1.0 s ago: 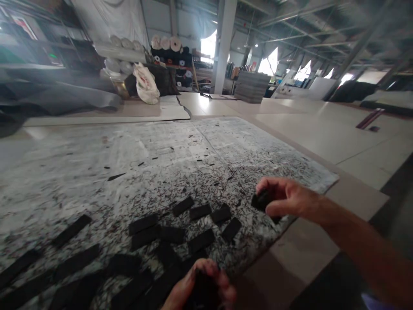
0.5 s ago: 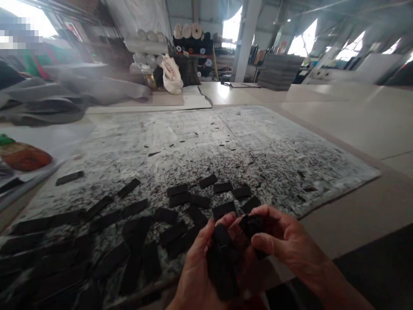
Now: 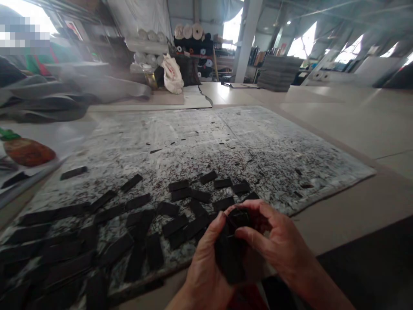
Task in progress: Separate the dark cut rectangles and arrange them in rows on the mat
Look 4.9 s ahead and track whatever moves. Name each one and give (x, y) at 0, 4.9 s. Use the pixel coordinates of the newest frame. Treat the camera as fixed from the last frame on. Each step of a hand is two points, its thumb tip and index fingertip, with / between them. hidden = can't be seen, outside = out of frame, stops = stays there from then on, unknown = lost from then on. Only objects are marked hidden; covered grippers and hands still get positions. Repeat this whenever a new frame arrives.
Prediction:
stack of dark cut rectangles: (232, 250) (216, 250)
left hand: (226, 215)/(235, 211) (221, 239)/(237, 247)
right hand: (236, 232)/(235, 212) (208, 205)/(202, 196)

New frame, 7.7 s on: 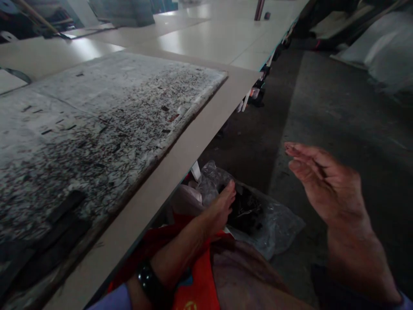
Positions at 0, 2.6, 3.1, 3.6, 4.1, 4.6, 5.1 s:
left hand: (230, 180)/(241, 184) outside unknown
right hand: (289, 163)/(287, 150) (15, 271)/(23, 264) outside (70, 231)/(57, 238) (52, 258)/(39, 265) (60, 266)/(33, 282) (28, 276)/outside

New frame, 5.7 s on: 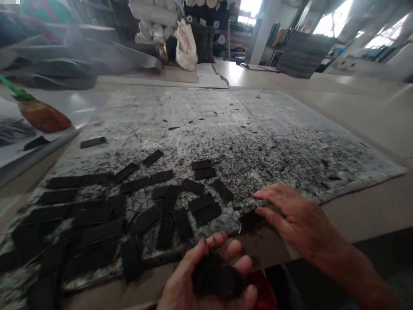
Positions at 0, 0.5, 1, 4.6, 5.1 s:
right hand: (259, 211)/(249, 202) (257, 212)/(256, 215) (224, 193)/(226, 188) (207, 180)/(194, 164) (207, 180)/(199, 172)

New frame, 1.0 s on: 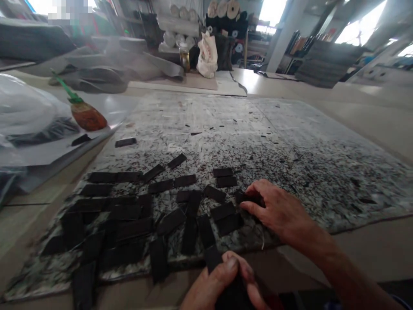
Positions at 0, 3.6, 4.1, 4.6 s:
small bunch of dark cut rectangles: hidden (225, 179) (227, 181) (269, 284)
right hand: (246, 202)/(248, 198) (229, 187)/(217, 170) (229, 187)/(222, 178) (276, 296)/(264, 278)

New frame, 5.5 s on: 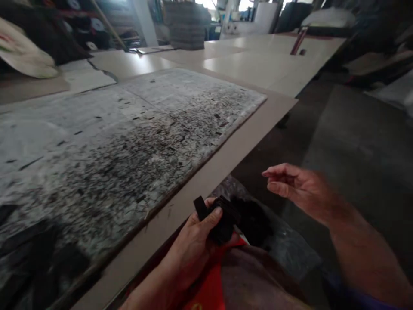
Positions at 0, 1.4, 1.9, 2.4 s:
right hand: (266, 188)/(262, 179) (159, 218)/(161, 220) (74, 262)/(59, 269) (69, 281)/(61, 254)

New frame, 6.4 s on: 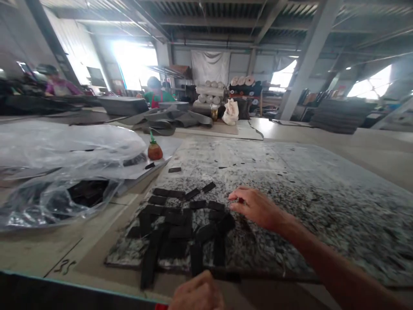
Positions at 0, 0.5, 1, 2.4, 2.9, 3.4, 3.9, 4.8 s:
stack of dark cut rectangles: hidden hidden hidden (166, 235) (166, 243) (163, 246) (163, 246) (161, 253)
small bunch of dark cut rectangles: hidden (214, 209) (214, 209) (217, 213) (218, 212) (209, 232) (223, 246) (205, 247)
right hand: (231, 208)/(227, 206) (229, 232)/(223, 226) (226, 233)/(226, 229) (218, 209)/(219, 209) (220, 218)/(220, 213) (213, 237)/(209, 230) (227, 251)/(221, 249) (208, 261)/(208, 251)

